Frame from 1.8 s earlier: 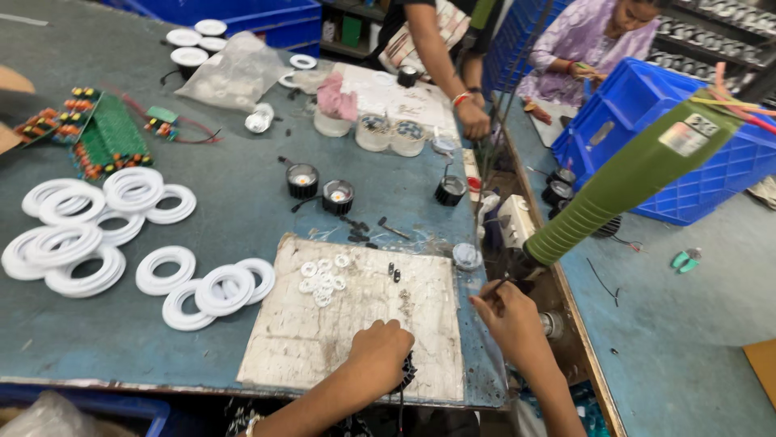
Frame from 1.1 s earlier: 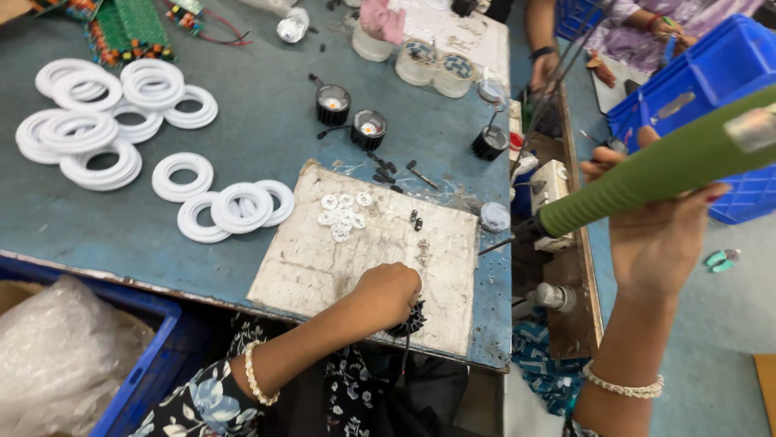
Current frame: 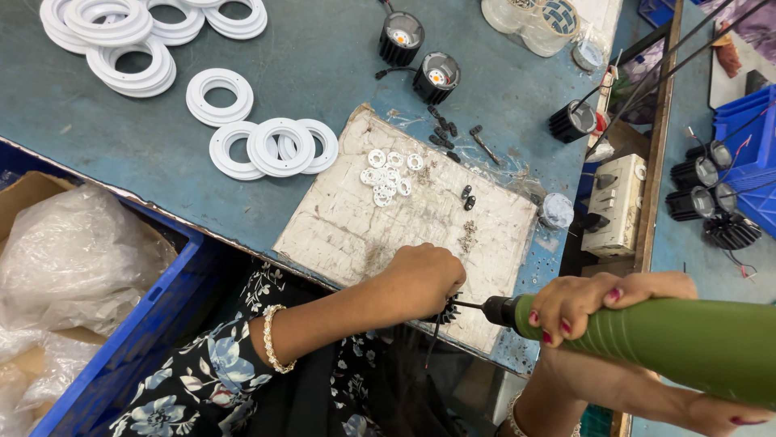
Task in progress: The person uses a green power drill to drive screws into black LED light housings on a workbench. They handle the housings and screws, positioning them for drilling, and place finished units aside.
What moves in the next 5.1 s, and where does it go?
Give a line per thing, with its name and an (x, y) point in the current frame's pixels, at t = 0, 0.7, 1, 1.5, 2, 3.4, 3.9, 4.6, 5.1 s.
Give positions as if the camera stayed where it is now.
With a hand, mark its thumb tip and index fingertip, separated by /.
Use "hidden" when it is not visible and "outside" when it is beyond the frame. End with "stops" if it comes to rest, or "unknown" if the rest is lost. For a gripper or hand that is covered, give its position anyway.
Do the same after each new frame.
green power drill: (655, 340) (642, 321) (640, 305) (641, 307) (649, 313) (652, 323) (668, 312) (667, 307) (669, 300)
right hand: (735, 433)/(625, 285) (690, 410)/(591, 271) (703, 392)/(587, 266) (700, 386)/(587, 262) (715, 395)/(598, 269) (727, 415)/(602, 288) (719, 406)/(596, 286) (717, 391)/(595, 272) (724, 382)/(575, 267)

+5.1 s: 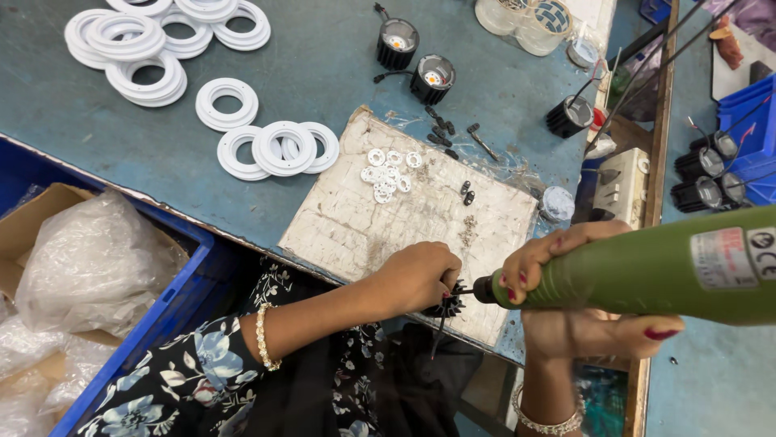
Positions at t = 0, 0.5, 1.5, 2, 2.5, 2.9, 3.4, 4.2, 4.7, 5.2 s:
green power drill: (649, 272) (676, 277) (645, 268) (636, 270) (642, 268) (639, 269) (710, 276) (733, 321) (707, 305) (699, 289)
right hand: (697, 342)/(563, 249) (717, 348)/(588, 249) (650, 337)/(549, 247) (665, 346)/(549, 246) (671, 343)/(554, 248) (669, 348)/(553, 250) (753, 353)/(600, 253) outside/(685, 296) outside/(664, 288) outside/(650, 274)

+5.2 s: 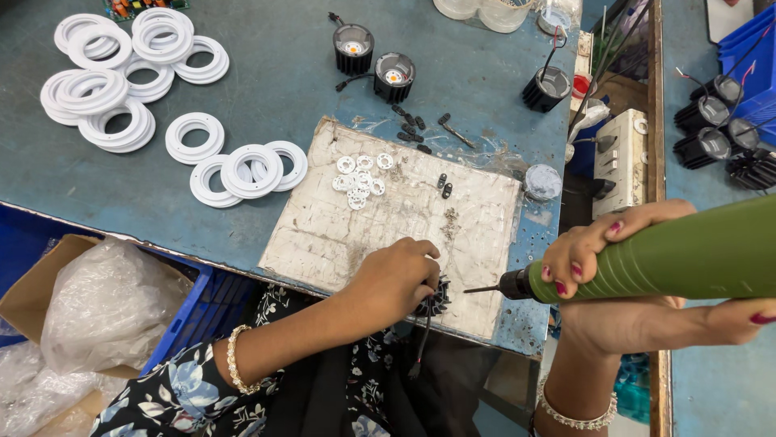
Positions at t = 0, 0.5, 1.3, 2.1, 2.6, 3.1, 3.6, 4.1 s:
green power drill: (661, 257) (662, 277) (615, 272) (594, 258) (580, 255) (574, 259) (590, 242) (558, 249)
right hand: (758, 336)/(618, 247) (761, 357)/(625, 253) (652, 357)/(538, 243) (620, 345)/(518, 239) (617, 347)/(499, 244) (601, 354)/(497, 245) (629, 316)/(515, 232) (562, 325)/(488, 239)

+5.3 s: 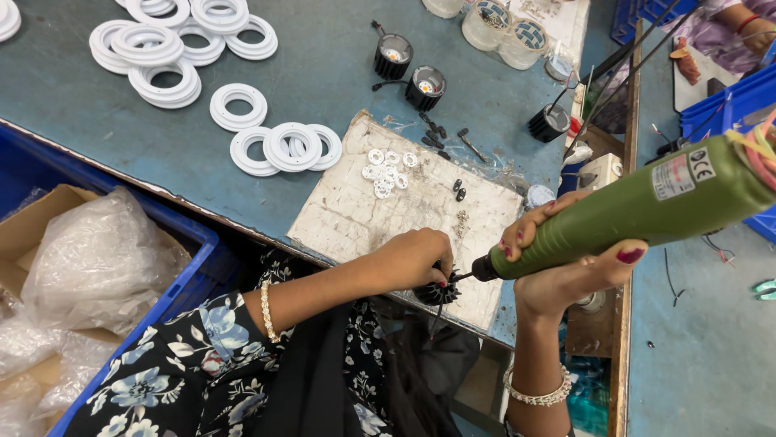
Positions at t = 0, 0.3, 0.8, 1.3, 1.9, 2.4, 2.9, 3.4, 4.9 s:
green power drill: (624, 211) (611, 211) (600, 232) (610, 248) (641, 249) (652, 244) (667, 247) (692, 254) (668, 280)
left hand: (440, 285)/(441, 276) (437, 286)/(440, 281) (437, 285)/(440, 284) (443, 285)/(438, 281) (441, 282)/(443, 280) (447, 290)/(445, 279) (449, 270)/(447, 264) (440, 193)/(440, 183) (461, 281)/(454, 259)
right hand: (649, 258)/(556, 216) (635, 260)/(545, 217) (622, 288)/(540, 228) (620, 301)/(543, 235) (708, 309)/(592, 244) (752, 305)/(626, 239) (774, 311)/(644, 239) (775, 316)/(646, 247) outside/(701, 267)

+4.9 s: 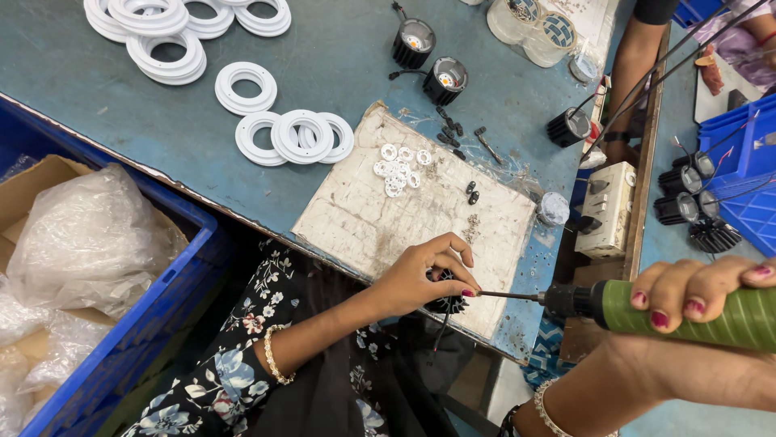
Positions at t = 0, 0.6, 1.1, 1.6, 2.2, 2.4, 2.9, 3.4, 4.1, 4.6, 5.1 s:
green power drill: (685, 312) (682, 309) (674, 299) (658, 293) (642, 285) (636, 282) (625, 277) (624, 276) (694, 320) (705, 386) (690, 392)
left hand: (470, 293)/(464, 269) (472, 298)/(468, 261) (464, 297)/(466, 268) (448, 294)/(449, 279) (450, 282)/(453, 276) (453, 279)/(457, 276) (455, 277)/(458, 273) (456, 276)/(453, 274) (453, 278)/(454, 274) (438, 194)/(438, 189) (439, 191)/(434, 189)
right hand: outside/(724, 305) outside/(713, 303) outside/(675, 286) (766, 390)/(655, 284) (734, 365)/(626, 267) (712, 355)/(614, 271) (690, 347)/(596, 262) (681, 349)/(588, 264) outside/(682, 304) outside/(644, 361) outside/(628, 368)

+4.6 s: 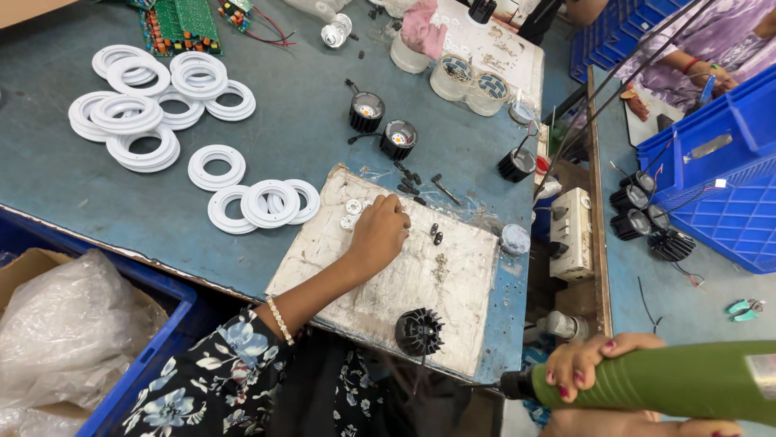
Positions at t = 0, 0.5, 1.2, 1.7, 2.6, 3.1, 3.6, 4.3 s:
green power drill: (661, 380) (657, 390) (652, 400) (650, 384) (650, 359) (632, 352) (617, 337) (581, 287)
small metal screw: hidden hidden hidden hidden (441, 334) (435, 341) (437, 335) (418, 316)
left hand: (406, 234)/(406, 230) (408, 231)/(403, 230) (429, 252)/(427, 250) (447, 267)/(446, 264) (425, 327)/(417, 310) (427, 343)/(418, 319) (428, 340)/(419, 320) (393, 333)/(414, 307)
right hand: (725, 430)/(609, 365) outside/(597, 375) (697, 432)/(598, 373) (713, 430)/(591, 362) (772, 429)/(667, 352) (750, 435)/(628, 337) (727, 417)/(604, 321) (632, 334)/(540, 280)

